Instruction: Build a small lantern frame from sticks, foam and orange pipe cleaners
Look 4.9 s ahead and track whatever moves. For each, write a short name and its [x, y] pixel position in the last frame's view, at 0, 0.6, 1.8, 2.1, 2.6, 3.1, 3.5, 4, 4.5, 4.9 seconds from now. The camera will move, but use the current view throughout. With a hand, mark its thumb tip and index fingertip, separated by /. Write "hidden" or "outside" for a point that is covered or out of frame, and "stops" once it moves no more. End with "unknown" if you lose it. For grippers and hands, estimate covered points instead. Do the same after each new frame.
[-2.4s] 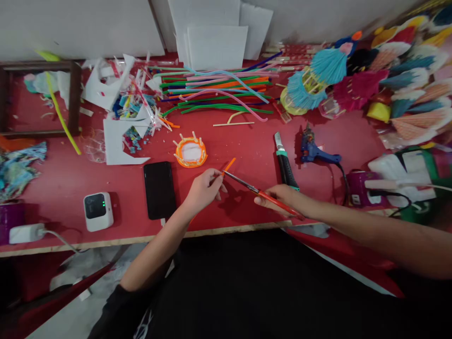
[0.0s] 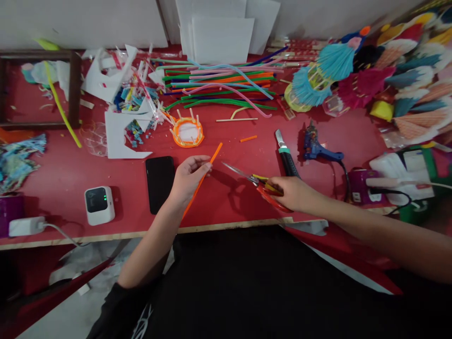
scissors with red and yellow handles: [257, 183] [254, 190] [257, 185] [253, 190] [254, 190] [251, 191] [252, 189] [251, 189] [252, 188] [255, 183]
orange pipe cleaner: [201, 180] [208, 182] [205, 180] [209, 178] [211, 176] [209, 177] [210, 177] [211, 177] [210, 178] [214, 174]
left hand: [210, 165]/[208, 160] [218, 169]/[213, 163] [212, 174]/[208, 169] [216, 175]/[212, 168] [215, 174]/[207, 166] [214, 174]/[207, 164] [215, 173]/[204, 163] [214, 172]/[201, 162] [214, 173]/[201, 166] [213, 180]/[204, 170]
right hand: [262, 196]/[270, 196] [247, 200]/[264, 204] [251, 195]/[273, 199] [247, 199]/[268, 204] [248, 200]/[267, 205] [244, 200]/[263, 206] [245, 200]/[263, 205] [245, 199]/[262, 204] [244, 199]/[262, 205] [246, 191]/[268, 198]

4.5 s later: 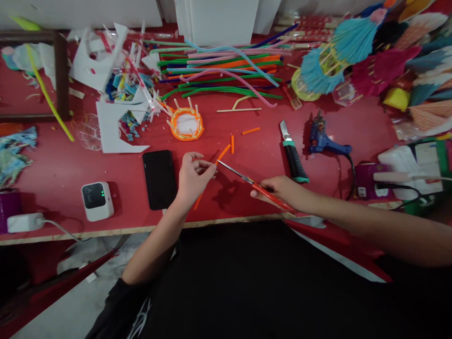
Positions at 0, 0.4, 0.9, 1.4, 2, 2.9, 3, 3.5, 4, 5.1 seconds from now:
scissors with red and yellow handles: [253, 184] [257, 178] [258, 181] [258, 180] [258, 177] [259, 173] [259, 173] [254, 173] [252, 171] [255, 175]
orange pipe cleaner: [210, 173] [214, 169] [211, 171] [214, 170] [214, 169] [215, 160] [214, 159] [210, 154] stops
left hand: [214, 168]/[200, 161] [213, 175]/[204, 165] [213, 167]/[202, 160] [214, 171]/[205, 162] [214, 170]/[206, 162] [213, 168]/[200, 159] [210, 166]/[197, 157] [203, 160]/[194, 152] [201, 160]/[193, 151] [200, 166]/[199, 155]
right hand: [245, 195]/[263, 201] [247, 186]/[270, 193] stops

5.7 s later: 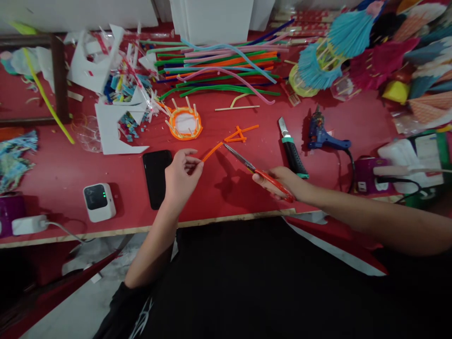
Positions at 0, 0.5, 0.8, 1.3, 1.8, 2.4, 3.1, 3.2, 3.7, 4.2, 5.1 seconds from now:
scissors with red and yellow handles: [255, 170] [253, 180] [254, 178] [258, 173] [256, 171] [253, 171] [251, 177] [249, 184] [244, 174] stops
orange pipe cleaner: [208, 155] [217, 154] [218, 152] [225, 144] [226, 143] [224, 142] [219, 146] [185, 134] hidden hidden hidden
left hand: [200, 166]/[196, 155] [207, 164]/[204, 155] [208, 163]/[205, 154] [215, 149]/[220, 141] [216, 147]/[221, 140] [216, 148]/[221, 142] [208, 148]/[211, 144] [179, 133]/[181, 131] [114, 120]/[112, 106] [146, 147]/[154, 141] [153, 140]/[165, 162]
right hand: [246, 178]/[268, 188] [244, 188]/[272, 192] [246, 187]/[273, 192] [248, 177]/[267, 194] [249, 173]/[263, 192] [247, 171]/[260, 190] [241, 185]/[265, 195] [240, 194]/[261, 197] [254, 181]/[256, 174] [236, 65]/[230, 72] [232, 24]/[234, 39]

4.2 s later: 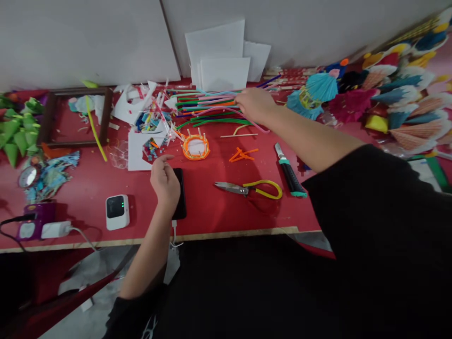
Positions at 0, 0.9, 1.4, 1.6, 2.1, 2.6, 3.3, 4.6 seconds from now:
scissors with red and yellow handles: [247, 191] [247, 191] [247, 191] [247, 191] [247, 191] [257, 196] [258, 190] [263, 184]
orange pipe cleaner: hidden [227, 86] [254, 27] [240, 78] [220, 172] [211, 183] [211, 192] [210, 171]
left hand: [165, 165]/[172, 160] [173, 159]/[180, 177] [172, 161]/[175, 167] [182, 159]/[187, 162] [221, 173]/[222, 172] [213, 180]/[216, 181] [218, 184]/[223, 179] [227, 162]/[228, 160]
right hand: [239, 104]/[235, 108] [236, 79]/[238, 87] [252, 17]/[250, 21] [215, 113]/[225, 107] [226, 206]/[226, 204] [276, 205]/[269, 201] [252, 200]/[274, 206] [262, 184]/[267, 207]

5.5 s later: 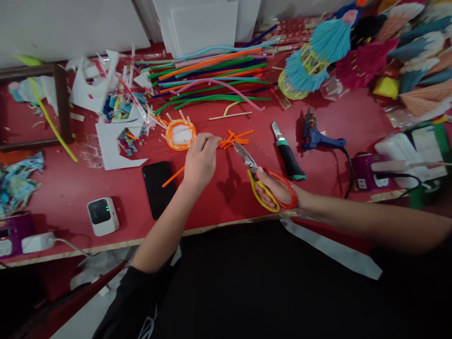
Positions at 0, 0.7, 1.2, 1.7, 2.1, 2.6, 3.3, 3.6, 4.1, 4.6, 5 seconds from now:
scissors with red and yellow handles: [256, 169] [257, 184] [258, 178] [256, 187] [256, 187] [258, 186] [262, 180] [268, 179] [265, 174] [262, 172] [260, 170]
orange pipe cleaner: [201, 158] [203, 186] [199, 188] [206, 180] [209, 184] [210, 187] [209, 182] [217, 181] [211, 160] stops
left hand: [213, 146]/[221, 141] [207, 184]/[209, 185] [206, 180]/[208, 181] [213, 170]/[214, 169] [215, 173]/[218, 166] [217, 172]/[222, 164] [219, 170]/[222, 166] [222, 174]/[225, 172] [211, 162]/[214, 158] [207, 162]/[207, 154] [205, 163]/[207, 159]
right hand: [257, 165]/[262, 192] [249, 195]/[273, 199] [250, 189]/[276, 192] [249, 197]/[271, 199] [249, 197]/[270, 200] [251, 197]/[274, 200] [254, 190]/[279, 196] [260, 188]/[289, 192] [263, 174]/[276, 198] [262, 168]/[274, 195] [259, 168]/[272, 195]

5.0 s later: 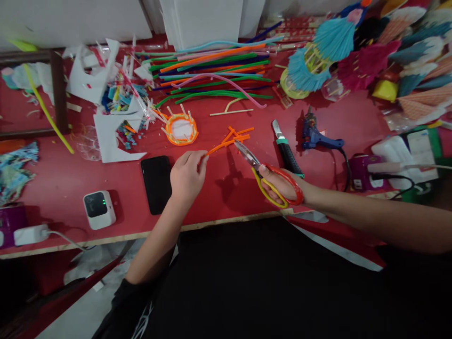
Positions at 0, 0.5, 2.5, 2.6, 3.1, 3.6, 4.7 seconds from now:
scissors with red and yellow handles: [259, 167] hidden [259, 169] [259, 169] [260, 169] [261, 172] [272, 145]
left hand: [204, 158]/[206, 155] [204, 159]/[205, 157] [209, 162]/[212, 160] [209, 162]/[212, 160] [209, 161]/[211, 159] [205, 162]/[207, 159] [188, 161]/[192, 155]

